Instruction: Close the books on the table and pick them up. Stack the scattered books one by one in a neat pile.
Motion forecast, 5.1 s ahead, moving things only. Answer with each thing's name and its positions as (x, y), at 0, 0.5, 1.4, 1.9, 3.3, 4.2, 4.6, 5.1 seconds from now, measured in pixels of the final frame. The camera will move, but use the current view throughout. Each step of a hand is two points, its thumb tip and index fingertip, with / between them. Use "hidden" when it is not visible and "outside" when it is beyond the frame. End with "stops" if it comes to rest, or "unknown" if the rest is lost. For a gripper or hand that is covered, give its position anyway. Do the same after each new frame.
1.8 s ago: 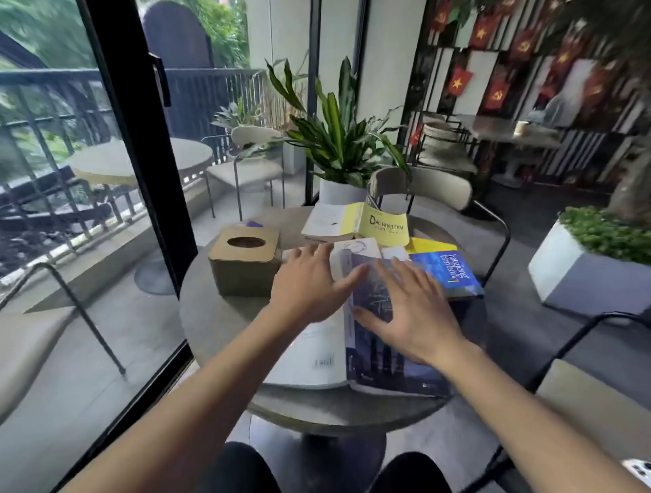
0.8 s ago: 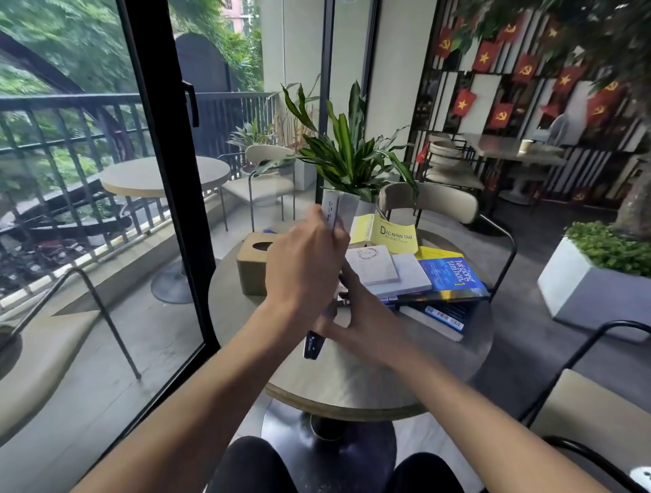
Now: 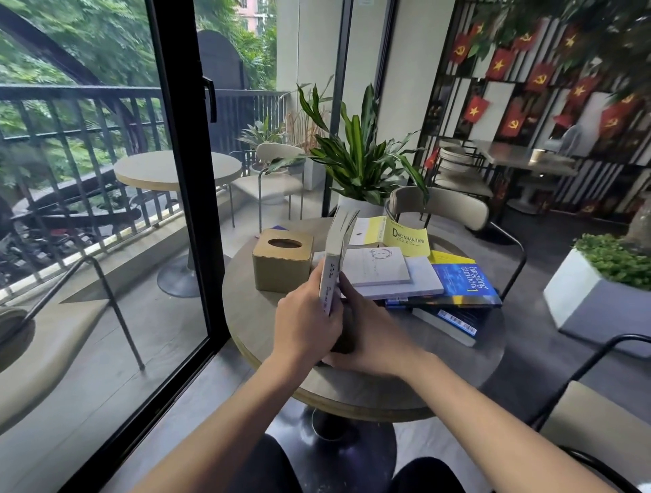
white book with round emblem: (372, 265) (372, 265) (367, 258) (392, 248) (345, 290) (354, 285) stops
white book with blue oval: (410, 282) (410, 282) (410, 282) (410, 282) (410, 282) (410, 282) (389, 275) (393, 264)
left hand: (338, 294)/(329, 270) (331, 299)/(322, 268) (337, 301)/(328, 272) (330, 298)/(318, 264) (358, 316)/(336, 275) (356, 319)/(338, 265) stops
right hand: (313, 354)/(337, 264) (347, 313)/(353, 263) (366, 272)/(393, 270) (411, 224)/(421, 224) (329, 255)/(328, 226) (383, 270)/(413, 255) (381, 286)/(436, 272) (403, 265)/(420, 263)

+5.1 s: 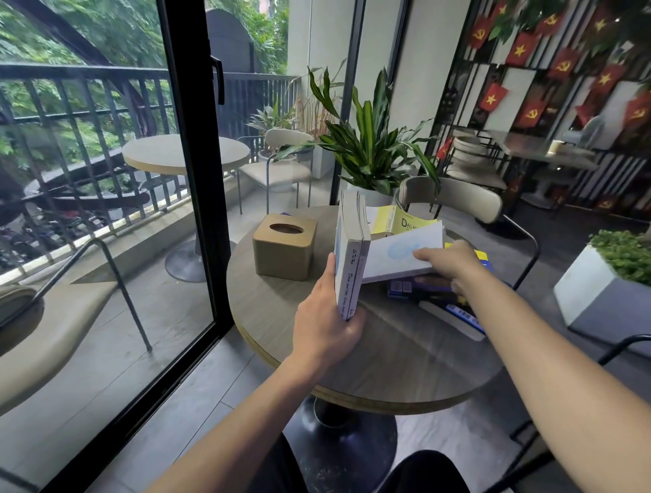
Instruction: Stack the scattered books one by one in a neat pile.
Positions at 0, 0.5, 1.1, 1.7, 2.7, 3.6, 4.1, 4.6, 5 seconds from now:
white and navy book: (347, 269) (350, 246) (363, 244) (356, 235) (352, 223) (352, 221) (359, 222) (354, 222) (356, 217)
white book with round emblem: (358, 272) (361, 249) (374, 249) (367, 237) (364, 226) (364, 223) (370, 225) (363, 224) (366, 221)
white book with blue oval: (402, 254) (394, 243) (385, 247) (377, 235) (369, 219) (367, 216) (374, 220) stops
pale yellow and white book: (395, 221) (395, 221) (395, 221) (395, 221) (394, 207) (385, 200) (391, 190) (373, 185) (380, 199)
left hand: (357, 308)/(337, 251) (377, 276)/(351, 234) (404, 280)/(351, 227) (380, 265)/(347, 223) (372, 246)/(342, 220) (370, 247)/(339, 216) (376, 250)/(344, 215) (390, 246)/(345, 213) (393, 250)/(350, 213)
right hand: (411, 255)/(429, 255) (415, 207)/(427, 205) (351, 210)/(373, 167) (381, 196)/(381, 182) (375, 220)/(406, 210) (396, 218)/(402, 217) (392, 215)/(405, 207) (372, 178)/(383, 159) (352, 199)/(371, 165)

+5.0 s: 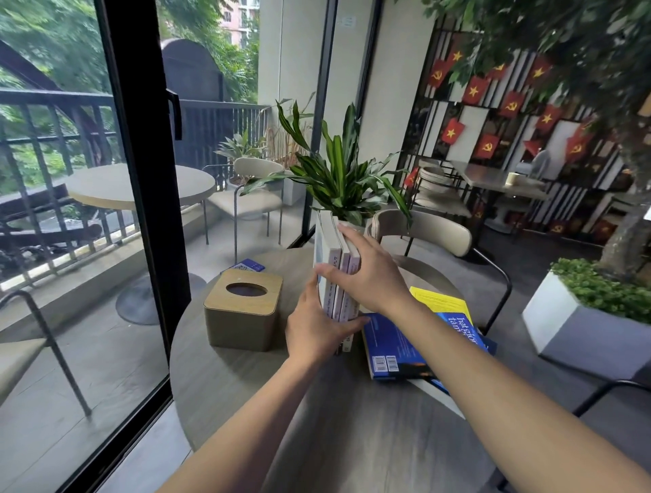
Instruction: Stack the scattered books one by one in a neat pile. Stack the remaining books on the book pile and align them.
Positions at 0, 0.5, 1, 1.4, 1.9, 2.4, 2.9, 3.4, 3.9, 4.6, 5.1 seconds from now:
white and navy book: (327, 274) (331, 280) (331, 277) (332, 277) (330, 280) (328, 288) (327, 293) (331, 291) stops
white book with round emblem: (338, 280) (343, 282) (342, 280) (342, 281) (338, 285) (337, 293) (336, 297) (340, 295) stops
white book with blue oval: (346, 283) (352, 285) (351, 284) (351, 285) (347, 289) (348, 296) (344, 300) (349, 299) stops
pale yellow and white book: (354, 290) (361, 289) (364, 282) (365, 283) (361, 286) (361, 292) (353, 306) (357, 305) (361, 300) stops
blue book: (417, 346) (417, 346) (417, 346) (414, 343) (406, 316) (386, 300) (362, 308) (365, 305) (372, 294) stops
thick black paperback: (439, 389) (439, 389) (439, 389) (439, 389) (439, 389) (439, 389) (439, 389) (439, 389) (439, 389) (453, 357) (444, 337)
left hand: (370, 315)/(320, 269) (365, 317)/(324, 272) (365, 320)/(325, 273) (367, 318)/(326, 270) (361, 324)/(328, 286) (361, 327)/(330, 292) (378, 345)/(322, 293) (370, 337)/(322, 298) stops
right hand: (321, 261)/(342, 219) (333, 265)/(358, 223) (387, 313)/(432, 295) (400, 324)/(470, 320) (437, 281)/(449, 279) (400, 240)/(399, 235) (332, 258)/(353, 222) (336, 264)/(349, 236) (406, 297)/(442, 272) (432, 339)/(494, 342) (454, 302)/(491, 301)

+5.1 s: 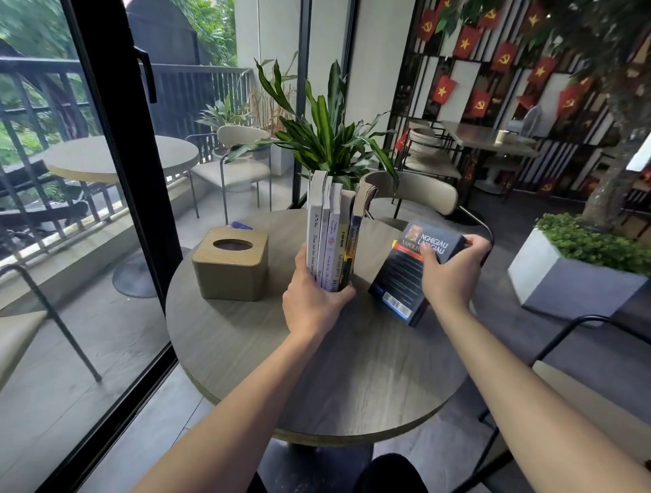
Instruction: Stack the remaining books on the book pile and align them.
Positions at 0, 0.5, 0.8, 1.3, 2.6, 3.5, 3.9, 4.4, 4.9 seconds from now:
white and navy book: (313, 239) (323, 242) (327, 241) (318, 238) (318, 236) (317, 236) (318, 240) stops
white book with round emblem: (323, 242) (334, 246) (338, 246) (329, 241) (331, 240) (330, 241) (330, 244) stops
white book with blue oval: (333, 245) (343, 249) (348, 249) (338, 243) (340, 243) (340, 244) (340, 247) stops
pale yellow and white book: (343, 248) (352, 252) (356, 252) (348, 246) (348, 247) (349, 247) (350, 249) stops
blue book: (353, 244) (363, 250) (366, 249) (359, 244) (359, 245) stops
thick black paperback: (415, 271) (380, 256) (379, 256) (374, 250) (366, 261) (368, 256) stops
bright yellow book: (405, 252) (405, 252) (405, 252) (405, 252) (418, 269) (421, 231) (398, 247) (388, 254) (383, 251)
left hand: (351, 283)/(306, 246) (363, 283)/(313, 246) (379, 291)/(316, 242) (370, 287)/(307, 247) (372, 287)/(308, 247) (373, 289)/(308, 247) (373, 284)/(309, 247) (366, 283)/(312, 258) (331, 291)/(308, 248)
right hand: (429, 245)/(462, 241) (376, 231)/(389, 211) (371, 223)/(387, 198) (332, 243)/(358, 207) (404, 284)/(461, 286) (409, 263)/(415, 264) (389, 285)/(393, 266) (340, 319)/(354, 272) (338, 310)/(361, 260)

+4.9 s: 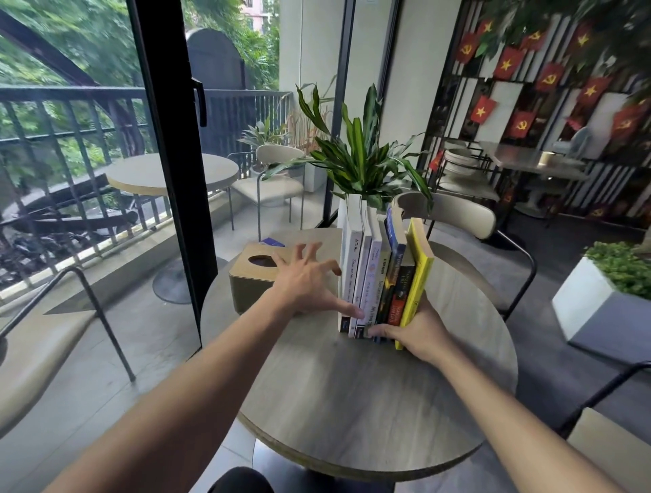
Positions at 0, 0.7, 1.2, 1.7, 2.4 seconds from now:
tan tissue box: (259, 278) (299, 286) stops
left hand: (360, 315)/(338, 269) (387, 310)/(353, 249) (389, 311)/(349, 249) (391, 306)/(356, 250) (388, 306)/(340, 249)
right hand: (366, 334)/(391, 285) (363, 331)/(383, 282) (370, 325)/(390, 270) (370, 325)/(390, 271) (377, 335)/(403, 275)

